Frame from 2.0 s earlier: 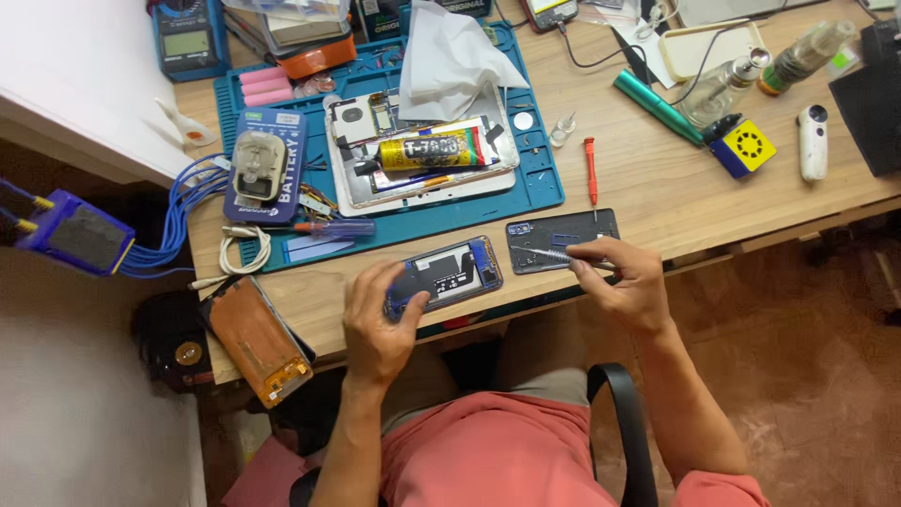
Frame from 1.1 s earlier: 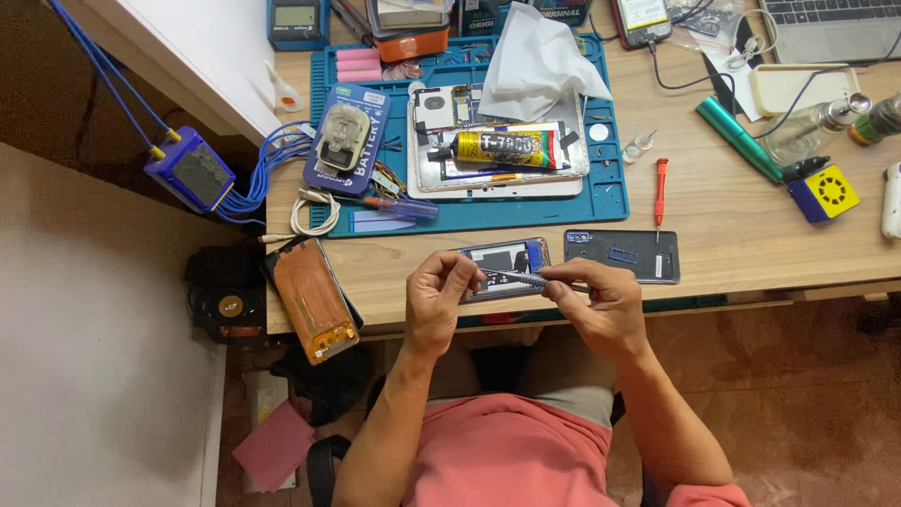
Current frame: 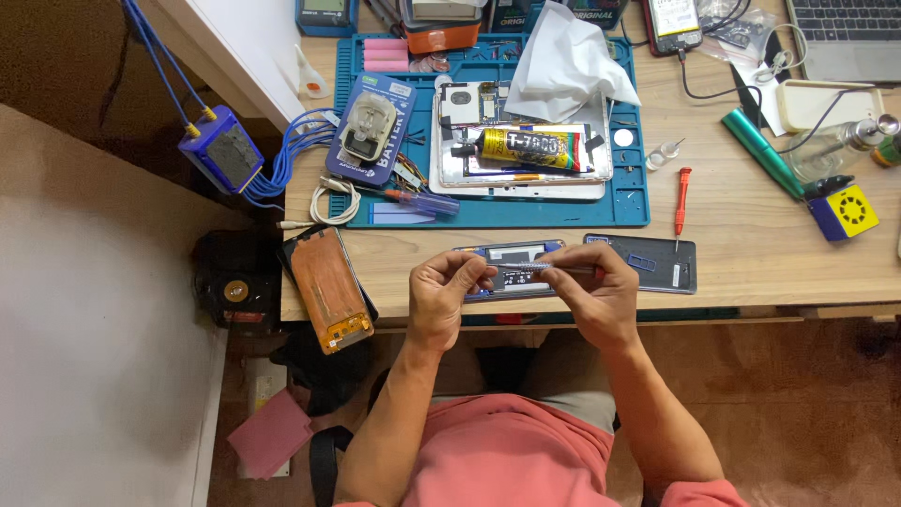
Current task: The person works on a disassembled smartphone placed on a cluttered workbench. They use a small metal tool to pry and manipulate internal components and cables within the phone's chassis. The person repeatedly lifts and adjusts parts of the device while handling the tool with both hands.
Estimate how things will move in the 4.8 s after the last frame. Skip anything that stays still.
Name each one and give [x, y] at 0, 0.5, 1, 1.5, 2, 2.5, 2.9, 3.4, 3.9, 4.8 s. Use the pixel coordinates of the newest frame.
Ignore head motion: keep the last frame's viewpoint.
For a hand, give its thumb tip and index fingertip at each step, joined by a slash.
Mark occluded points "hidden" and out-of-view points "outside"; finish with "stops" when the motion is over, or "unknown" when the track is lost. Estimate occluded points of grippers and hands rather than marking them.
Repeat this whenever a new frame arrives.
silver precision screwdriver with red cap: [535, 266] [538, 266] [541, 267] [539, 269] [536, 272] [610, 223] [536, 215] [519, 214] [528, 252] [534, 249]
left hand: [484, 262]/[483, 263] [472, 258]/[483, 256] [477, 260]/[478, 257] [479, 262]/[479, 260] [482, 264]/[482, 265] [450, 240]/[445, 246] [443, 246]/[440, 246] [451, 243]/[446, 250] [470, 250]/[467, 245] [481, 262]/[479, 257]
right hand: [542, 271]/[554, 259] [539, 273]/[552, 262] [542, 273]/[553, 262] [543, 275]/[554, 264] [540, 278]/[552, 272] [608, 226]/[623, 219] [530, 218]/[529, 207] [523, 212]/[520, 211] [521, 261]/[518, 252] [538, 254]/[544, 228]

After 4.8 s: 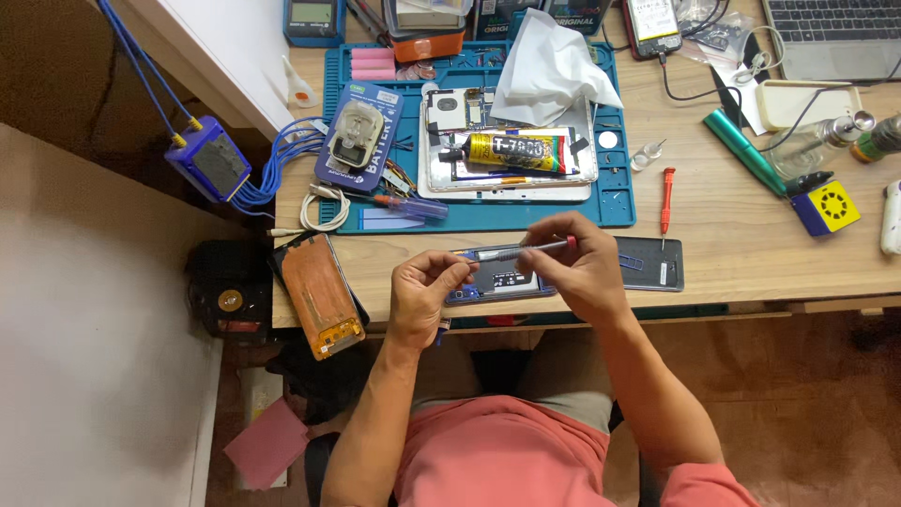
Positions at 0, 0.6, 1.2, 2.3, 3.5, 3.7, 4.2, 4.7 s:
opened blue smartphone: [501, 276] [501, 276] [484, 274] [479, 274] [477, 282] stops
left hand: [470, 265]/[467, 261] [432, 249]/[465, 256] [463, 280]/[467, 261] stops
right hand: [524, 256]/[530, 230] [518, 253]/[530, 235] [498, 261]/[501, 243] [494, 262]/[491, 247] [472, 254]/[484, 253] [474, 257]/[491, 254] [478, 259]/[496, 248] [484, 260]/[472, 242]

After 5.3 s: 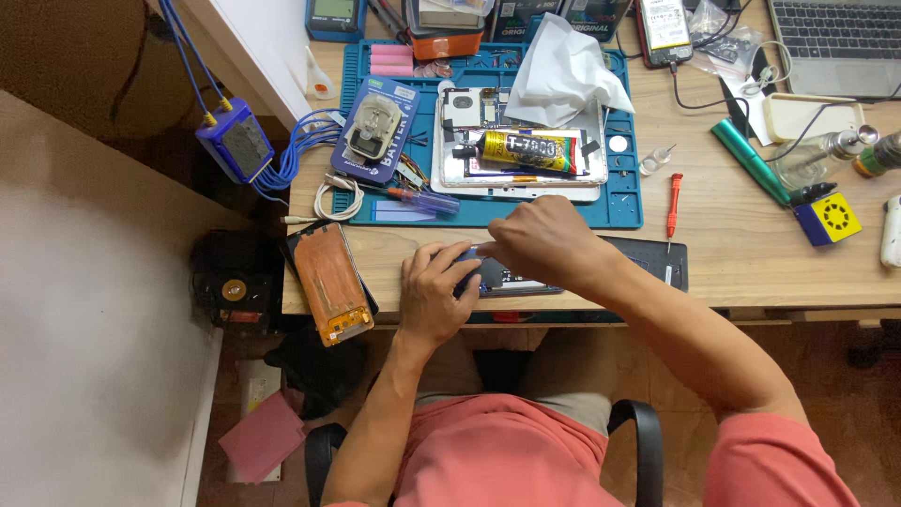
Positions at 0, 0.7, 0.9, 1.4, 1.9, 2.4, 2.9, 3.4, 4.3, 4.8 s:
red screwdriver: [673, 208] [673, 208] [673, 208] [673, 208] [682, 211] [547, 242] [514, 248] [501, 253] hidden hidden
opened blue smartphone: [500, 276] [504, 277] [509, 269] [519, 267] [519, 268] [507, 269] [495, 270] [494, 272] stops
right hand: [489, 246]/[513, 243] [495, 245]/[515, 243] [525, 208]/[518, 203] [559, 194]/[558, 188] [676, 208]/[698, 186] [550, 246]/[544, 224] [510, 254]/[505, 243] [506, 255]/[496, 250] [497, 253]/[482, 259] [499, 252]/[485, 259]

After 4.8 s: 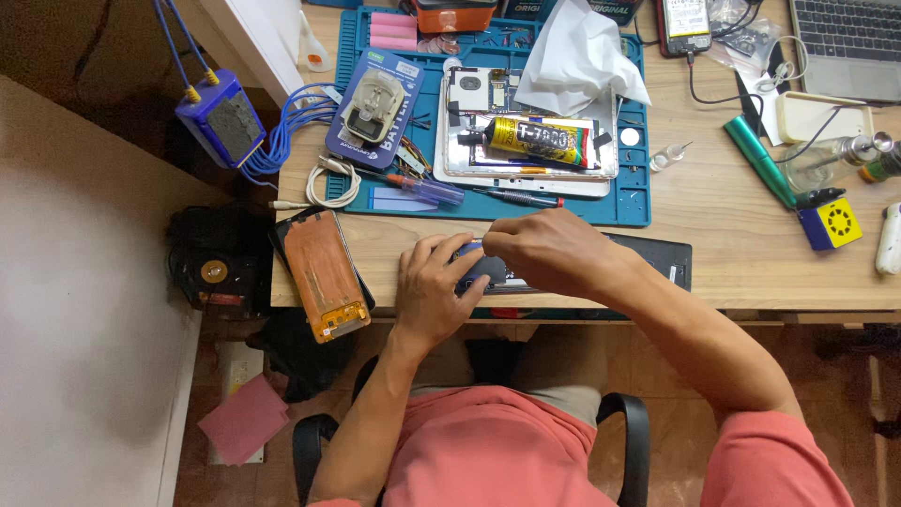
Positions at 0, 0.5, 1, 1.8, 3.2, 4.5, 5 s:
right hand: [509, 248]/[493, 256] [503, 244]/[505, 257] [506, 242]/[501, 246] [496, 243]/[504, 246] [493, 248]/[503, 251] [495, 247]/[505, 248] [491, 254]/[500, 247]

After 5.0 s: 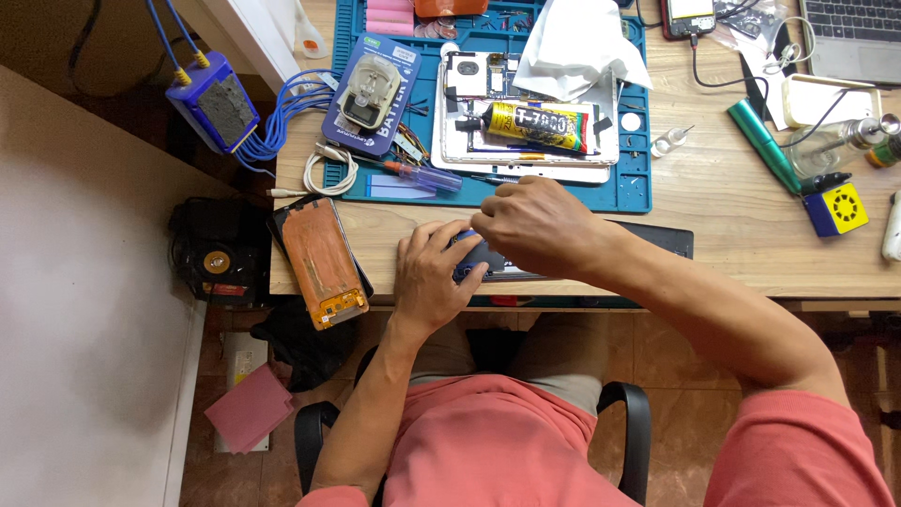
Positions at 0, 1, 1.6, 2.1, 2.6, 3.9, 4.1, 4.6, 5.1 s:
right hand: [486, 238]/[496, 232] [492, 237]/[501, 233] [489, 240]/[501, 234] [492, 233]/[496, 237] [493, 232]/[509, 236] [513, 233]/[521, 234] [513, 233]/[522, 234] [509, 233]/[520, 235] [501, 231]/[516, 233]

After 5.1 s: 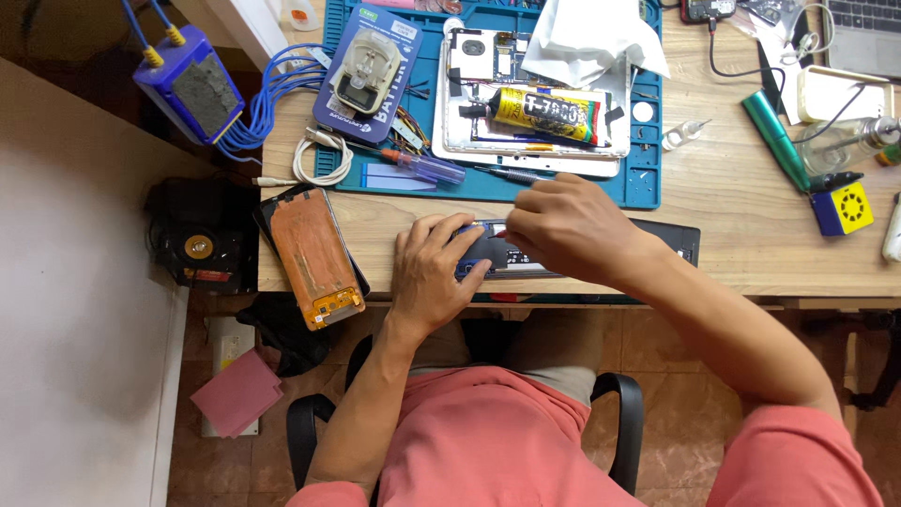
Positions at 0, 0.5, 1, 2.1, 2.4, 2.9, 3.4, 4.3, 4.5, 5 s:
opened blue smartphone: [503, 252] [497, 258] [495, 258] [502, 258] [509, 251] [513, 237] [509, 234] [503, 238] [502, 240] [496, 244]
left hand: [490, 262]/[482, 229] [490, 263]/[484, 232] [489, 263]/[488, 238] [494, 261]/[491, 237] [494, 260]/[484, 229] [489, 248]/[481, 223] stops
right hand: [508, 230]/[524, 232] [501, 230]/[516, 234] [500, 226]/[512, 233] [508, 228]/[504, 234] [519, 227]/[535, 239] [531, 243]/[529, 244] [525, 231]/[523, 237] [518, 228]/[519, 240] [515, 225]/[523, 240] [499, 214]/[515, 231]

